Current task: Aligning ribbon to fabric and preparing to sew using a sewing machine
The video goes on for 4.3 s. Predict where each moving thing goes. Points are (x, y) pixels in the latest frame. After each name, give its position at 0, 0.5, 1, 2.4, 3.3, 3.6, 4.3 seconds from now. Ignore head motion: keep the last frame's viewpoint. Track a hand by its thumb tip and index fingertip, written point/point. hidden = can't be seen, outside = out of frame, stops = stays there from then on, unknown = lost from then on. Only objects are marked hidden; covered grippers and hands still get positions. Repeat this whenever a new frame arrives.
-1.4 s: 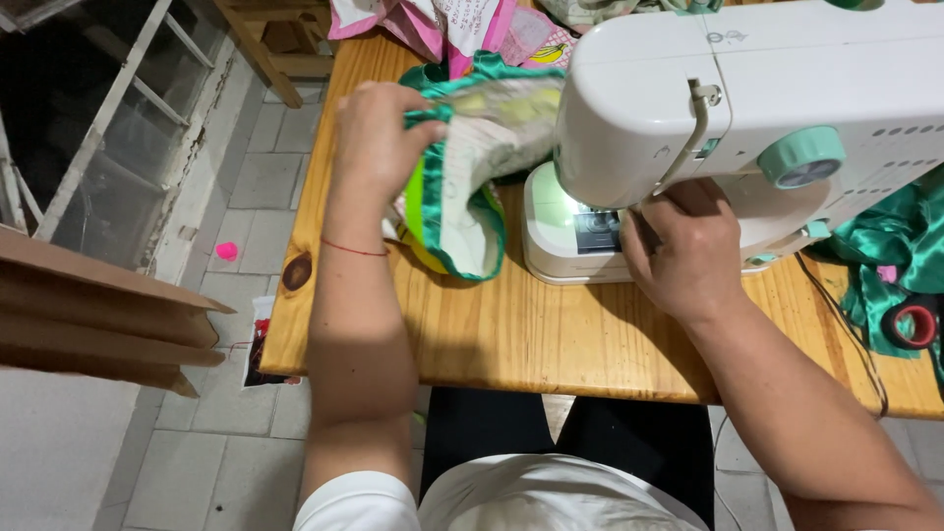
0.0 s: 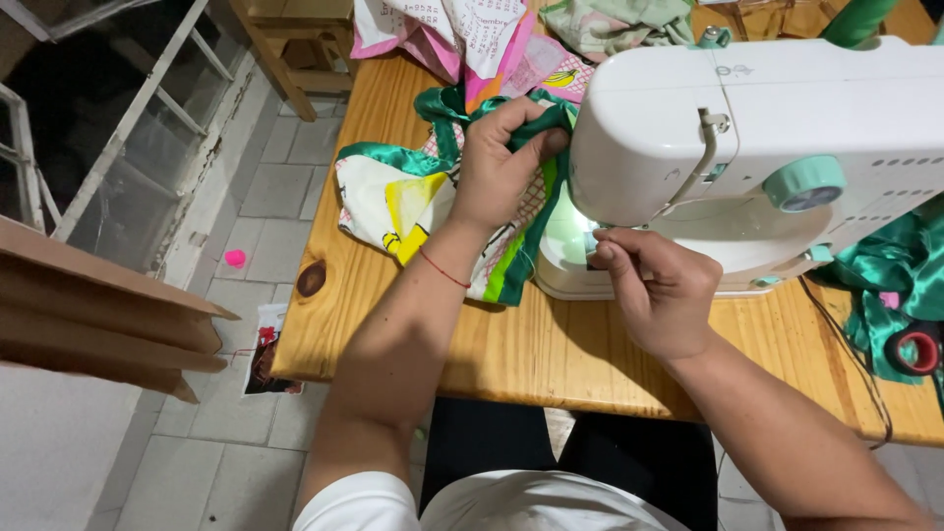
fruit-print fabric with green satin ribbon trim: (443, 207) (457, 201) (455, 197) (458, 225) (412, 188) (406, 188) (457, 281)
left hand: (573, 130)/(568, 134) (489, 122)/(490, 119) (419, 157)/(415, 154) (530, 135)/(525, 120) (272, 106)/(293, 110) (258, 108)/(278, 110) outside/(525, 513)
right hand: (608, 238)/(598, 239) (579, 271)/(576, 264) (558, 271)/(558, 235) (567, 257)/(555, 253) (504, 312)/(482, 251) (493, 317)/(528, 225) (497, 225)/(493, 209)

